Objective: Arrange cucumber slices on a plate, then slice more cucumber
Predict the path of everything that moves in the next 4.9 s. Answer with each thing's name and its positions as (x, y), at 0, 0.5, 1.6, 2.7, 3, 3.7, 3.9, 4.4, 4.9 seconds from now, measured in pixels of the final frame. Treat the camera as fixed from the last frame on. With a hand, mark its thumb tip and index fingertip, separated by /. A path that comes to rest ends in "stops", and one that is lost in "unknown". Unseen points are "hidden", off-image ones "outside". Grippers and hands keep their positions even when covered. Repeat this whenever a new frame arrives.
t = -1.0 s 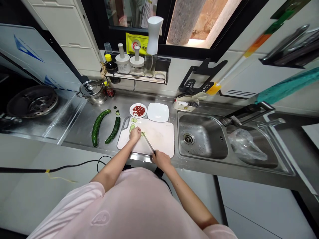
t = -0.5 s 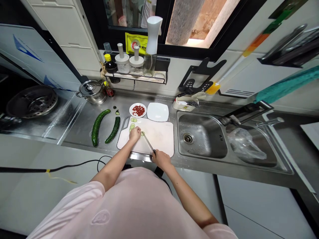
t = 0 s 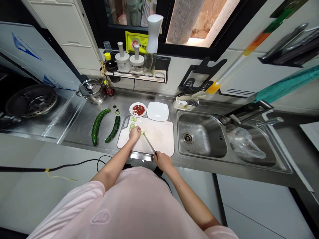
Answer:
black-handled kitchen knife: (150, 145) (151, 146) (150, 144) (151, 146) (152, 147) (161, 139) stops
cucumber slice: (143, 133) (143, 132) (143, 132) (143, 133) (143, 133) (143, 132) (143, 132) (139, 133) (131, 131)
left hand: (140, 131)/(141, 130) (140, 131)/(141, 130) (140, 131)/(141, 130) (140, 132)/(141, 130) (140, 132)/(141, 130) (141, 133)/(142, 132) (141, 133)/(142, 132) (139, 132)/(137, 132) (130, 132)/(130, 132)
right hand: (155, 154)/(157, 156) (156, 156)/(157, 158) (155, 154)/(156, 155) (156, 158)/(158, 160) (157, 157)/(159, 160) (163, 149)/(165, 151) stops

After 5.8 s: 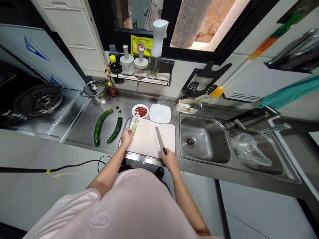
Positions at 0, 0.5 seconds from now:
left hand: (132, 133)/(132, 132) (136, 123)/(136, 120)

